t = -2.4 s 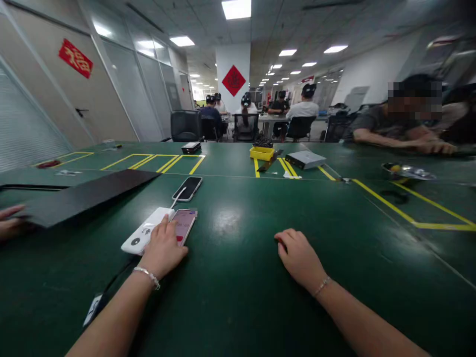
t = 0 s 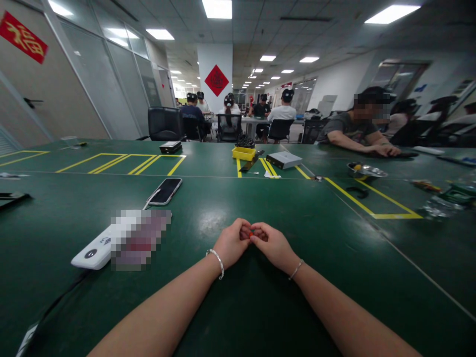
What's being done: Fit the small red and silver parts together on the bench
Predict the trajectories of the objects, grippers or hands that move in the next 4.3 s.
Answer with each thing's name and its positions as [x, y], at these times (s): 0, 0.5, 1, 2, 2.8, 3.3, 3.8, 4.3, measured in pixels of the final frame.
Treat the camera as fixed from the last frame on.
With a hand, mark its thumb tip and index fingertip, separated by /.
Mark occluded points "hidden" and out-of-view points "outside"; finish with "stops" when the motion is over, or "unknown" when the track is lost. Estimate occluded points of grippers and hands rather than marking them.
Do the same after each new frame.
left hand: [249, 241]/[252, 230] [250, 242]/[251, 238] [251, 241]/[253, 239] [248, 236]/[248, 236] [254, 240]/[261, 234] [257, 242]/[265, 233] [258, 244]/[267, 241] [258, 244]/[264, 239]
right hand: [253, 239]/[250, 230] [251, 238]/[253, 235] [253, 236]/[254, 237] [255, 235]/[249, 226] [258, 234]/[257, 234] [262, 237]/[253, 236] [259, 241]/[254, 245] [259, 240]/[251, 240]

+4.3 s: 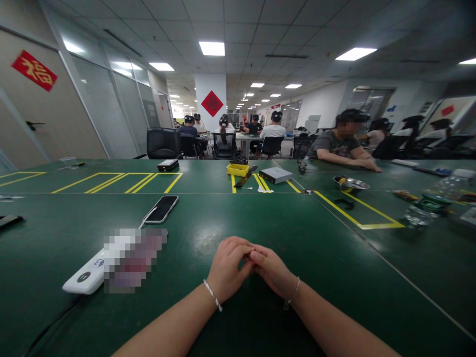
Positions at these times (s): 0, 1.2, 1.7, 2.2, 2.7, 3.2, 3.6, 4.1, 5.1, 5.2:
small red plastic part: hidden hidden [346, 242] [340, 241] [335, 240] [331, 239] [332, 240] [333, 240] [271, 237] [264, 237]
small silver and dark part: hidden hidden [344, 242] hidden hidden hidden hidden [244, 254] [237, 247] [236, 246]
left hand: [251, 259]/[256, 254] [230, 252]/[228, 238] [245, 274]/[245, 240] [246, 277]/[247, 249] unknown
right hand: [252, 255]/[245, 255] [341, 239]/[351, 240] [248, 259]/[245, 236] [316, 233]/[313, 219] [330, 236]/[329, 240] [333, 244]/[327, 239] [319, 238]/[323, 245] [248, 249]/[247, 253] [280, 235]/[278, 232] [266, 239]/[265, 235]

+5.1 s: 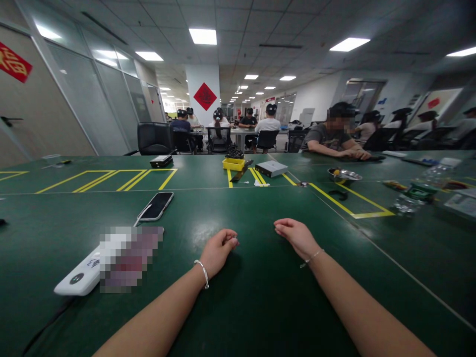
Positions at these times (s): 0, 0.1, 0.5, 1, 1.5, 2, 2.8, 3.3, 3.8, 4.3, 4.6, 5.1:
small red plastic part: [269, 230] [262, 230] [252, 241] [253, 241] [250, 240] [248, 239] [244, 240] [243, 239] [285, 235] [322, 232] [344, 230] [344, 230]
small silver and dark part: [235, 241] [234, 239] [238, 240] [240, 238] [239, 239] [239, 240] [241, 243] [241, 244] [285, 239] [323, 235] [345, 233] hidden
left hand: [236, 239]/[237, 237] [235, 237]/[237, 237] [238, 245]/[239, 240] [239, 240]/[240, 249] [241, 246]/[241, 241] [239, 245]/[239, 242] [238, 244]/[237, 245] [243, 246]/[240, 245] [227, 237]/[224, 225] [234, 250]/[230, 234] stops
right hand: [277, 227]/[275, 224] [264, 232]/[262, 227] [254, 239]/[254, 236] [254, 235]/[254, 240] [252, 239]/[251, 237] [251, 242]/[248, 236] [249, 239]/[242, 238] [244, 244]/[243, 241] [336, 223]/[337, 223] [308, 221]/[312, 214] [241, 261]/[235, 243] [325, 223]/[332, 219]

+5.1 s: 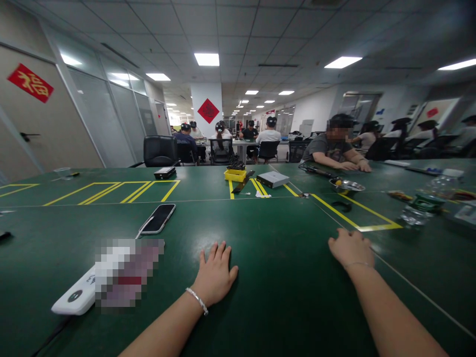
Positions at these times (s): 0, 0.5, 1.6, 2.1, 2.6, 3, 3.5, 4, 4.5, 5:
small red plastic part: [347, 245] [347, 245] [347, 245] hidden hidden hidden [255, 252] [252, 255] [249, 261] [247, 267]
left hand: [236, 267]/[232, 249] [238, 262]/[232, 251] [247, 265]/[247, 265] [236, 253]/[238, 263] [235, 251]/[235, 257] [241, 263]/[238, 255] [238, 251]/[240, 259] [243, 264]/[242, 255] [238, 261]/[239, 260] [234, 257]/[236, 264]

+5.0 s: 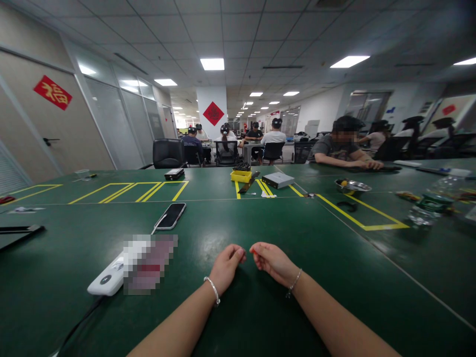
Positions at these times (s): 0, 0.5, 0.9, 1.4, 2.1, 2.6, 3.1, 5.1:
small red plastic part: [255, 257] [250, 253] [249, 250] [244, 250] [242, 251] [334, 230] hidden hidden
left hand: [243, 251]/[244, 257] [247, 262]/[246, 256] [244, 259]/[243, 255] [242, 257]/[241, 254] [242, 258]/[242, 257] [241, 264]/[239, 256] [240, 266]/[241, 256] [244, 269]/[245, 254]
right hand: [255, 247]/[252, 253] [253, 247]/[251, 250] [250, 251]/[250, 248] [249, 248]/[242, 248] [244, 254]/[241, 251] [335, 231]/[332, 230] [354, 244]/[350, 242] [346, 244]/[343, 246]

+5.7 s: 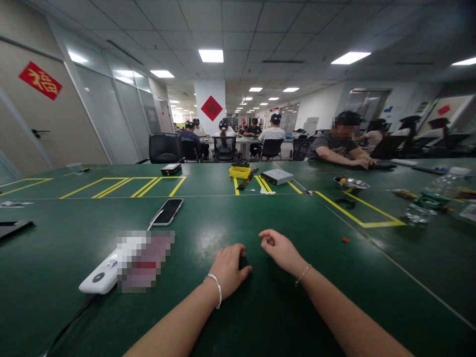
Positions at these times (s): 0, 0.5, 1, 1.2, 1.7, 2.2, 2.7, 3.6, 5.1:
small red plastic part: [345, 240] [345, 240] [315, 243] [300, 244] [255, 248] [251, 249] [247, 246] [247, 246] [352, 240]
small silver and dark part: hidden [241, 253] [240, 250] [242, 252] [242, 249] [242, 252] [242, 249] [242, 250] [350, 242]
left hand: [249, 269]/[246, 251] [243, 254]/[244, 248] [239, 254]/[241, 245] [238, 248]/[242, 246] [240, 255]/[242, 247] [242, 256]/[245, 250] [244, 252]/[245, 250] [245, 255]/[243, 252] [241, 261]/[240, 243]
right hand: [264, 244]/[260, 238] [286, 234]/[286, 225] [337, 239]/[335, 241] [299, 232]/[297, 234] [255, 245]/[254, 246] [253, 250]/[251, 246] [249, 251]/[244, 244] [246, 249]/[245, 244] [262, 247]/[254, 234]

